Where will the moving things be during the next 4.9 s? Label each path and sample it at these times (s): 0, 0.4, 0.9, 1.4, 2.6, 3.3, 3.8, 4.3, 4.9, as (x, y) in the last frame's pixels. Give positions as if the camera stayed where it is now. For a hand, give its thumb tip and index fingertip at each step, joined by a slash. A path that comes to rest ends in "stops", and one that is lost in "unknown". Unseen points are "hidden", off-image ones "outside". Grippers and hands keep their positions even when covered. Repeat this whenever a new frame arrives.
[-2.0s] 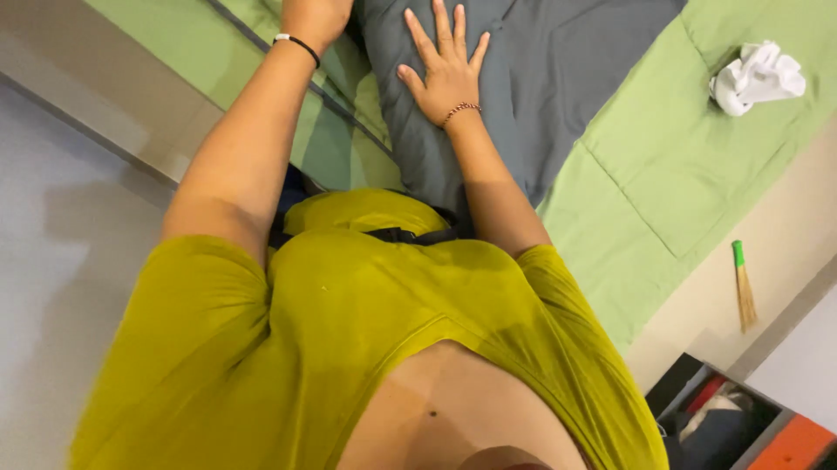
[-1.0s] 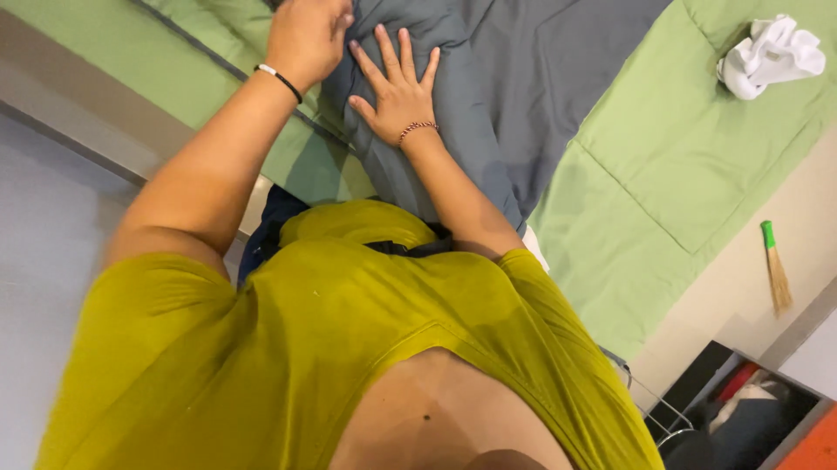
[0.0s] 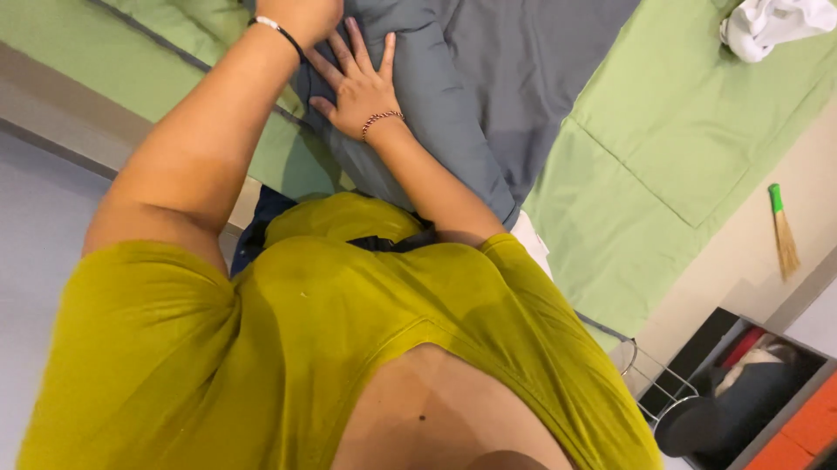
white bolster pillow in gray cover: (405, 104) (407, 103) (435, 120) (441, 138) (433, 112) (471, 98) (413, 86) (400, 93) (385, 71)
right hand: (313, 99)/(310, 44) (312, 96)/(297, 36) (364, 73)/(363, 67) (550, 200)/(554, 210) (556, 224)/(552, 234) (616, 263)/(604, 251) (528, 200)/(521, 216) (497, 142)/(507, 148) (458, 54)/outside

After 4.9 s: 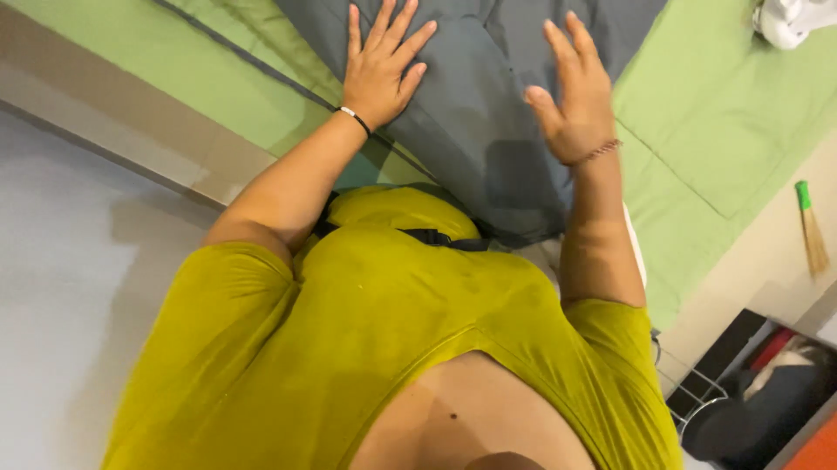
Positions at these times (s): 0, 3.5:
white bolster pillow in gray cover: (451, 104) (469, 103)
right hand: (527, 91)/(548, 31) (581, 145)/(589, 144)

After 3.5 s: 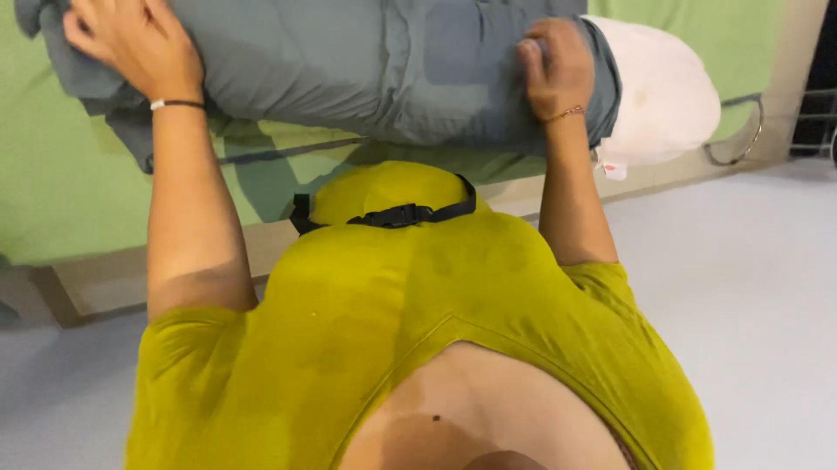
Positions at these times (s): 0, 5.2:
white bolster pillow in gray cover: (386, 72) (363, 62)
right hand: (526, 42)/(534, 35) (602, 46)/(609, 75)

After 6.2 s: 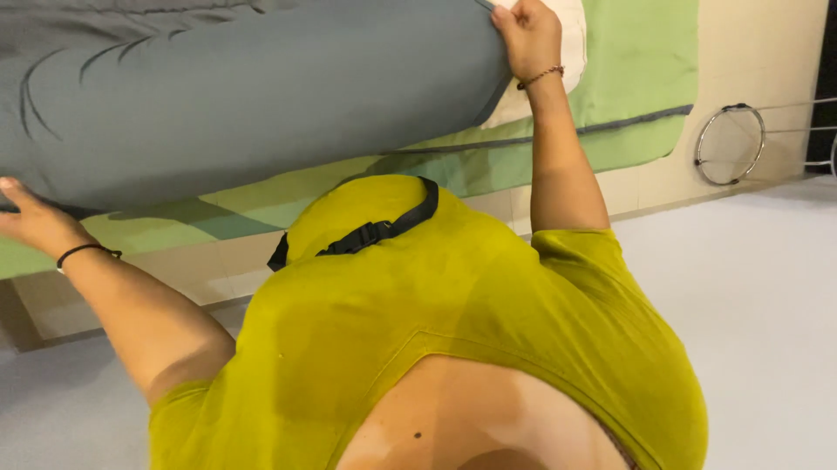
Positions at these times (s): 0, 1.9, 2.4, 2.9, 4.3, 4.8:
white bolster pillow in gray cover: (275, 104) (265, 33) (288, 22) (341, 39) (317, 59) (265, 45)
left hand: outside (56, 18)/(55, 34) (128, 53)/(110, 49) outside unknown
right hand: (490, 9)/(501, 24) (263, 112)/(197, 41) (280, 104)/(225, 33) (279, 106)/(229, 38) (259, 70)/(258, 66) (262, 53)/(265, 52)

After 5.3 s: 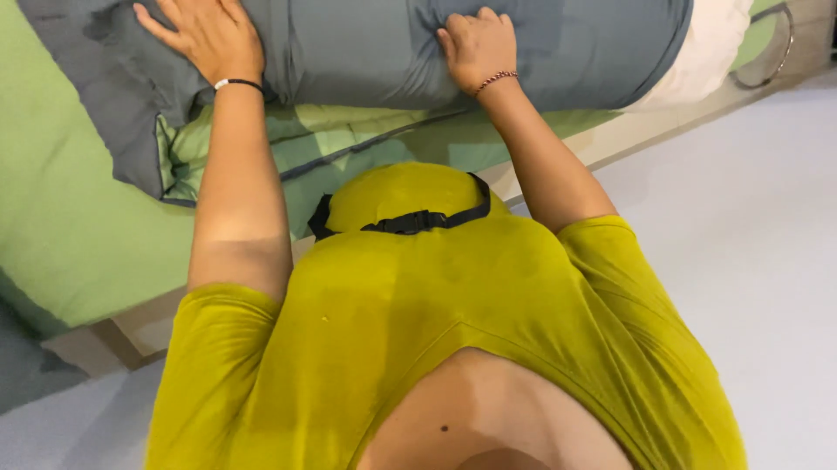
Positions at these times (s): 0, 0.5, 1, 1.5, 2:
white bolster pillow in gray cover: (432, 46) (423, 36) (433, 28) (450, 16) (452, 26)
right hand: (441, 30)/(458, 37) (624, 35)/(627, 51) (653, 22)/(652, 38) outside/(693, 24) outside

